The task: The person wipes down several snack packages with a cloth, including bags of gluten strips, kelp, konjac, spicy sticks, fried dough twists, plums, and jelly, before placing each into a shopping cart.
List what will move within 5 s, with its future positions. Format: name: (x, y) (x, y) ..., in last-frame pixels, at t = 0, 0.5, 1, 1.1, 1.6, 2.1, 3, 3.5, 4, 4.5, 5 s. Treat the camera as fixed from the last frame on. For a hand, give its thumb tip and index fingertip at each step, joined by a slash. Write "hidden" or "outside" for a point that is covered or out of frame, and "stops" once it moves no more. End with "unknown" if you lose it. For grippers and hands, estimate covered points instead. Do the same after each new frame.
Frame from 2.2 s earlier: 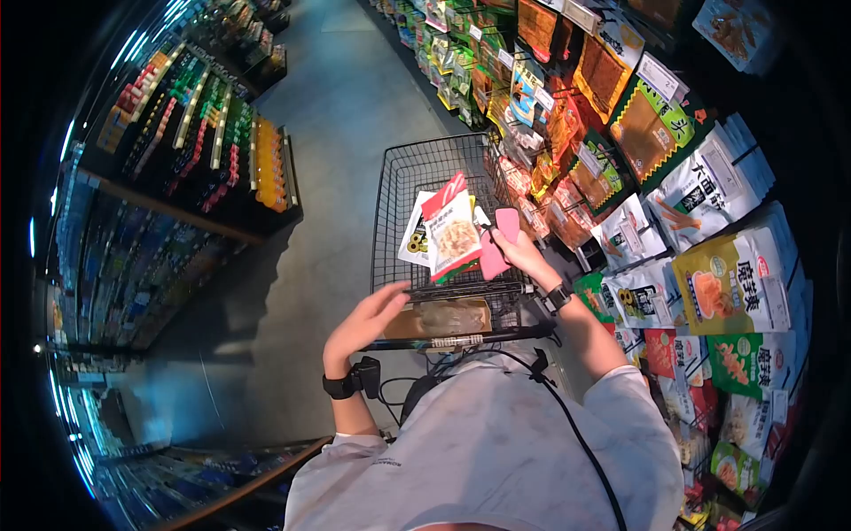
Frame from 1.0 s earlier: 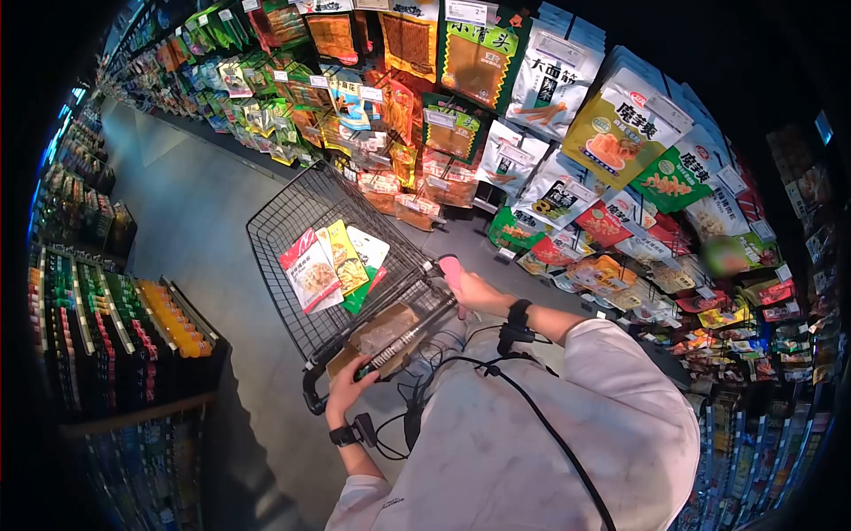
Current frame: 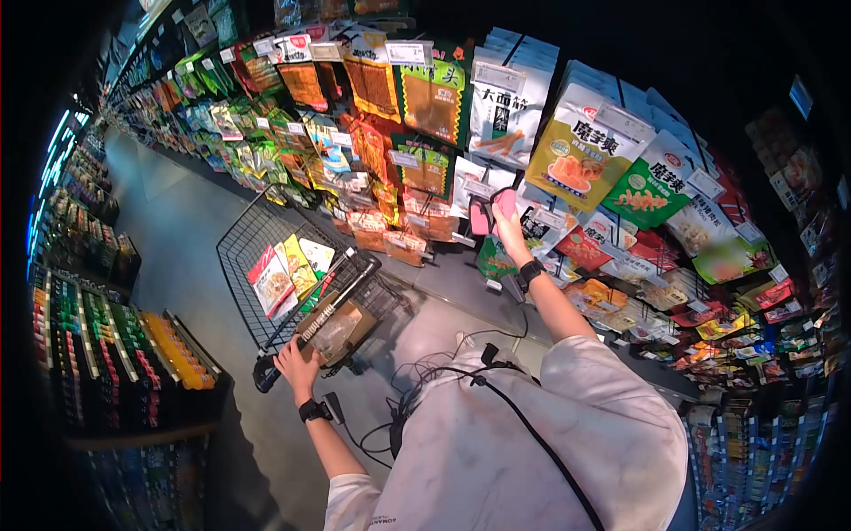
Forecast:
pink cloth with black trim: (492, 211) (495, 208) (478, 235) (460, 257) (368, 270) (313, 289) (322, 284) (313, 324) (302, 355) (274, 419) (253, 414)
white gluten strips bag: (479, 189) (483, 194) (445, 231) (435, 256) (350, 337) (359, 334) (305, 305) (306, 340) (286, 368) (256, 389) (320, 376)
left hand: (316, 354)/(297, 336) (320, 352)/(297, 335) (310, 340)/(286, 327) (327, 337)/(312, 322) (347, 348)/(346, 334) (344, 340)/(320, 317) (285, 320)/(302, 298) (275, 357)/(277, 335) (252, 391)/(253, 368) (230, 424)/(235, 395) (271, 413)/(273, 388)
right hand: (495, 203)/(497, 202) (491, 204)/(495, 200) (475, 234)/(470, 242) (459, 254)/(457, 259) (364, 271)/(361, 263) (312, 313)/(302, 276) (331, 333)/(312, 298) (327, 349)/(302, 312) (302, 373)/(304, 367) (295, 426)/(262, 418) (259, 427)/(238, 404)

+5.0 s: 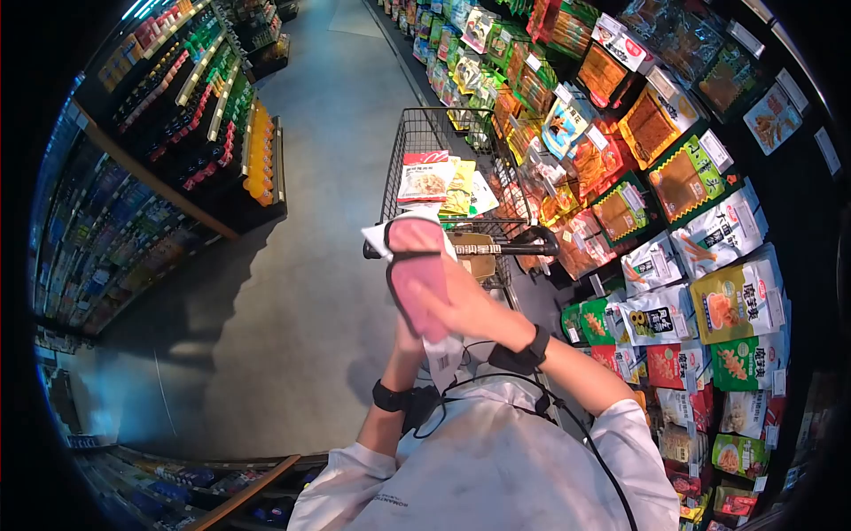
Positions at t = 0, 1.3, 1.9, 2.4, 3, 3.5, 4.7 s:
pink cloth with black trim: (418, 272) (593, 220) (563, 196) (592, 211) (641, 264) (663, 340) (670, 264)
white gluten strips bag: (425, 285) (494, 204) (486, 199) (450, 187) (460, 188) stops
white kelp bag with black label: (657, 317) (657, 317) (657, 317) (657, 317) (657, 317) (654, 314) (641, 235)
left hand: (413, 284)/(425, 264) (506, 168)/(534, 161) (496, 182)/(501, 180) (448, 145)/(450, 160) (529, 156)/(529, 162) (525, 171)/(525, 177) (644, 244)/(643, 231)
right hand: (414, 289)/(404, 249) (591, 213)/(578, 208) (566, 182)/(555, 179) (599, 202)/(597, 201) (644, 263)/(640, 260) (662, 334)/(669, 332) (679, 263)/(675, 254)

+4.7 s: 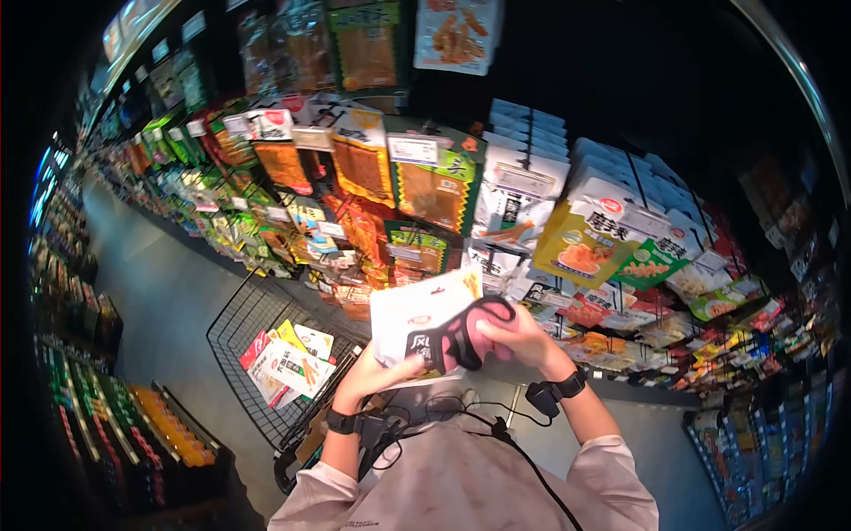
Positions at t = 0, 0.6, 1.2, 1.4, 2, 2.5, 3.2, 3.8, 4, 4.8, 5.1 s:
pink cloth with black trim: (472, 335) (377, 273) (376, 258) (348, 306) (356, 296) (380, 270) (424, 265) (359, 289) (360, 333) (326, 272) (354, 280)
white kelp bag with black label: (423, 325) (401, 325) (391, 317) (370, 304) (357, 283) (344, 268) (360, 263) (303, 276) (299, 255) (371, 272) (356, 275)
left hand: (422, 361)/(418, 329) (369, 341)/(356, 301) (364, 334)/(362, 309) (315, 314)/(332, 292) (299, 304)/(330, 274) (292, 292)/(314, 262) (294, 282)/(318, 256) (252, 326)/(278, 276) (251, 322)/(269, 271) (374, 304)/(381, 285) (326, 305)/(339, 280)
right hand: (480, 325)/(470, 312) (377, 312)/(363, 277) (376, 274)/(368, 250) (361, 350)/(331, 310) (363, 333)/(350, 291) (374, 299)/(366, 261) (398, 291)/(389, 263) (351, 307)/(346, 259) (353, 366)/(343, 307) (338, 306)/(323, 256) (360, 307)/(343, 266)

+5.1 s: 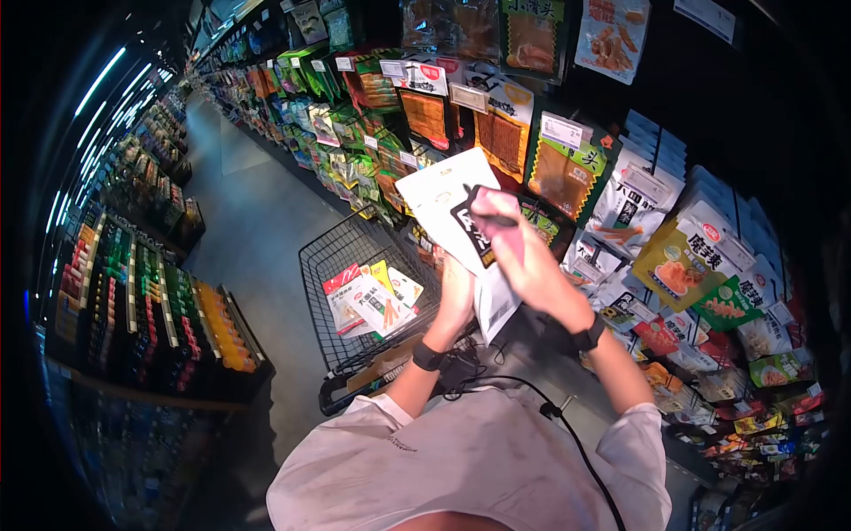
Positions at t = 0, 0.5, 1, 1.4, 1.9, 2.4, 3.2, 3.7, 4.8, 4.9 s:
pink cloth with black trim: (495, 219) (506, 185) (495, 247) (449, 249) (426, 281) (376, 269) (614, 307) (690, 316) (671, 299) (678, 293)
white kelp bag with black label: (472, 232) (471, 248) (445, 251) (455, 268) (432, 272) (381, 294) stops
olive-yellow and white konjac bag: (685, 260) (685, 260) (685, 260) (685, 260) (685, 260) (685, 260) (685, 260) (691, 262) (633, 289) (637, 323)
left hand: (454, 239)/(468, 223) (470, 257)/(471, 239) (371, 247)/(404, 232) (360, 277)/(380, 269) (317, 296)/(316, 291) (312, 313)/(325, 302) (448, 283)/(459, 282) (651, 277)/(648, 245) (617, 313)/(628, 274) (619, 330)/(654, 280)
right hand: (494, 243)/(486, 205) (504, 185)/(486, 193) (463, 258)/(471, 235) (416, 258)/(421, 246) (406, 293)/(414, 275) (365, 275)/(369, 272) (614, 302)/(612, 306) (692, 314)/(702, 304) (637, 327)/(671, 285) (653, 304)/(681, 275)

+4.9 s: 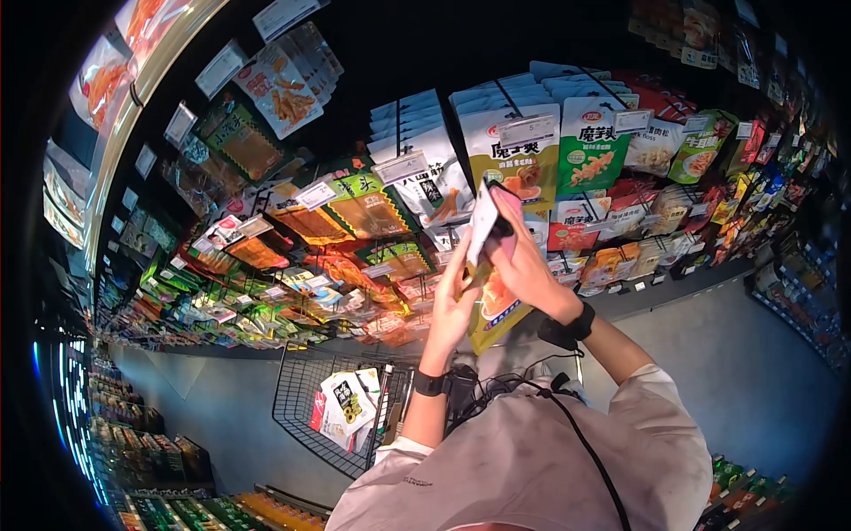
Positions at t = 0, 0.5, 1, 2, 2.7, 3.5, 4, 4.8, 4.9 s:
pink cloth with black trim: (501, 216) (455, 227) (443, 223) (401, 270) (398, 251) (365, 312) (377, 317) (360, 295) (365, 259)
olive-yellow and white konjac bag: (492, 272) (470, 284) (449, 277) (378, 262) (367, 264) (342, 275) (360, 262) (372, 283) (407, 292)
left hand: (480, 293)/(468, 231) (460, 286)/(454, 265) (445, 287)/(444, 273) (342, 304)/(357, 272) (323, 306)/(335, 273) (299, 327)/(319, 286) (312, 318)/(322, 287) (330, 310)/(357, 284) (359, 305)/(377, 286)
right hand: (485, 248)/(492, 200) (447, 249)/(441, 208) (440, 249)/(432, 215) (405, 314)/(386, 272) (398, 290)/(382, 242) (386, 352)/(341, 322) (396, 353)/(354, 316) (389, 325)/(342, 296) (384, 293)/(346, 252)

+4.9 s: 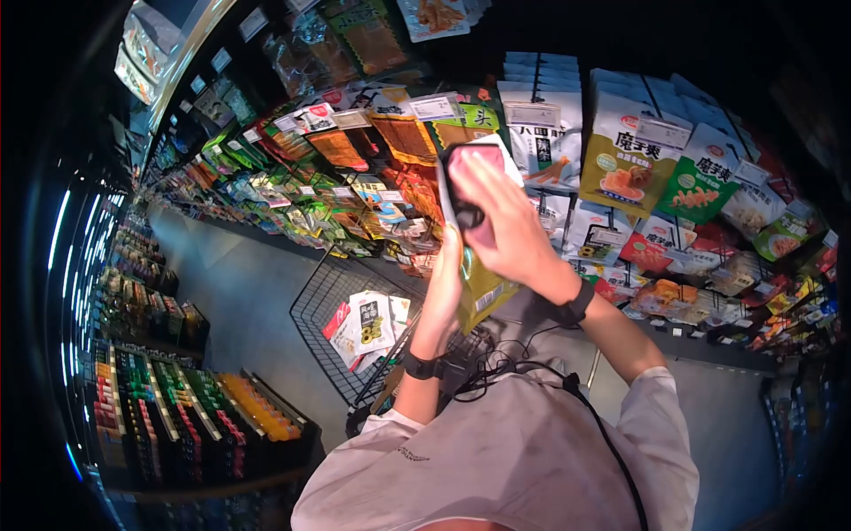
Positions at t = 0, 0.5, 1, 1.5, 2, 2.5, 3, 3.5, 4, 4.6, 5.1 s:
pink cloth with black trim: (472, 186) (512, 234) (529, 199) (450, 245) (362, 290) (409, 331) (431, 340) (422, 336) (374, 312) (368, 200) (345, 151)
black wire shopping cart: (362, 332) (362, 332) (362, 332) (362, 332) (362, 332) (359, 337) (362, 342) (355, 328) (319, 322) (299, 303) (281, 278)
olive-yellow and white konjac bag: (479, 239) (444, 211) (488, 232) (447, 258) (392, 270) (389, 308) stops
left hand: (443, 230)/(465, 219) (414, 233)/(447, 208) (427, 246)/(457, 231) (369, 315)/(388, 294) (295, 393)/(297, 381) (315, 374)/(325, 369) (333, 392)/(333, 382) (374, 371)/(382, 368) (362, 347)/(370, 350) (337, 327)/(336, 326) (288, 265)/(292, 263)
right hand: (476, 228)/(457, 171) (499, 241)/(502, 201) (510, 200)/(517, 205) (431, 244)/(430, 241) (359, 293)/(351, 283) (417, 328)/(402, 323) (435, 342)/(417, 332) (429, 344)/(415, 328) (375, 316)/(371, 307) (370, 203)/(367, 189) (341, 158)/(346, 136)

